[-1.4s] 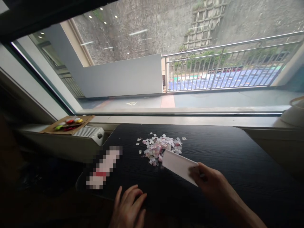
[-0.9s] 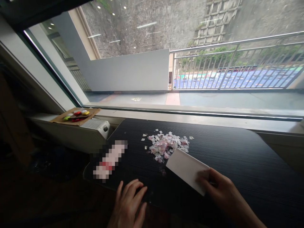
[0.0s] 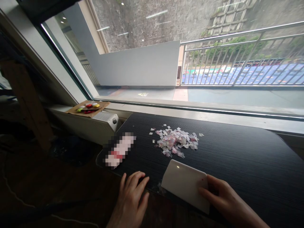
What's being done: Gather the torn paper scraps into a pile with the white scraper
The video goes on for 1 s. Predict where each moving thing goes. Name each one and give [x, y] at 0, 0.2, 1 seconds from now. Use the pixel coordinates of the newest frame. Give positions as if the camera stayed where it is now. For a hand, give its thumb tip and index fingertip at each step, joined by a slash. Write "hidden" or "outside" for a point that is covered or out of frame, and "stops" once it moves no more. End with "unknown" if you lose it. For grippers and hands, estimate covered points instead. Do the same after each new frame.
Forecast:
left hand: [142, 192]/[150, 180] [142, 192]/[151, 180] [137, 201]/[144, 183]
right hand: [198, 188]/[191, 186] [197, 190]/[190, 189] [204, 194]/[201, 196]

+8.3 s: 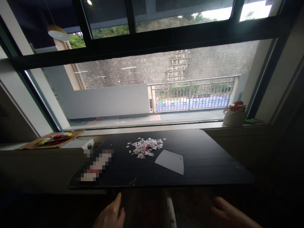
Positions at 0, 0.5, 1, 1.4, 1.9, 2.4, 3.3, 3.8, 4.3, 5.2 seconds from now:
white plastic scraper: [171, 161] [171, 161] [171, 161] [171, 161] [172, 160] [177, 151] [171, 141] [172, 145] [183, 154] [193, 168]
small white paper scrap: hidden hidden hidden hidden hidden hidden hidden [167, 155] [173, 165] [175, 185]
left hand: [120, 211]/[122, 196] [123, 205]/[122, 196] [113, 193]/[115, 188] [125, 162]/[127, 160] [126, 164]/[130, 164] stops
right hand: [213, 209]/[217, 212] [207, 212]/[212, 218] [207, 200]/[215, 210] [177, 167]/[177, 151] [179, 159]/[175, 149] [181, 145]/[182, 145] [175, 142]/[173, 141] [178, 143]/[177, 144] [189, 150]/[188, 150] [198, 164]/[191, 160]

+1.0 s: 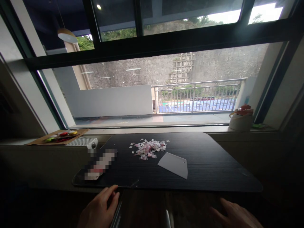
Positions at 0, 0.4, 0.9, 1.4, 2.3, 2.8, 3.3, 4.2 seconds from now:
white plastic scraper: [174, 165] [174, 164] [175, 162] [180, 154] [175, 144] [176, 147] [187, 157] [197, 172]
small white paper scrap: hidden hidden hidden hidden hidden [171, 157] [177, 168] [178, 188]
left hand: [116, 192]/[118, 187] [128, 162]/[131, 160] [129, 164]/[133, 164] stops
right hand: [211, 207]/[220, 217] [180, 170]/[181, 154] [183, 162]/[179, 152] [185, 148]/[186, 148] [179, 144]/[177, 143] [182, 146]/[181, 146] [193, 153]/[192, 154] [203, 168]/[195, 164]

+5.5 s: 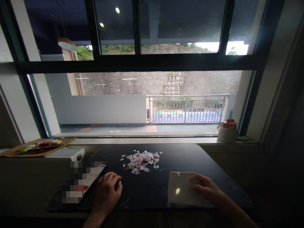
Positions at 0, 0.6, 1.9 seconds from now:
white plastic scraper: [187, 189] [185, 193] [166, 187]
right hand: [192, 187]/[186, 182] [188, 187]/[184, 185] [170, 183]/[167, 180]

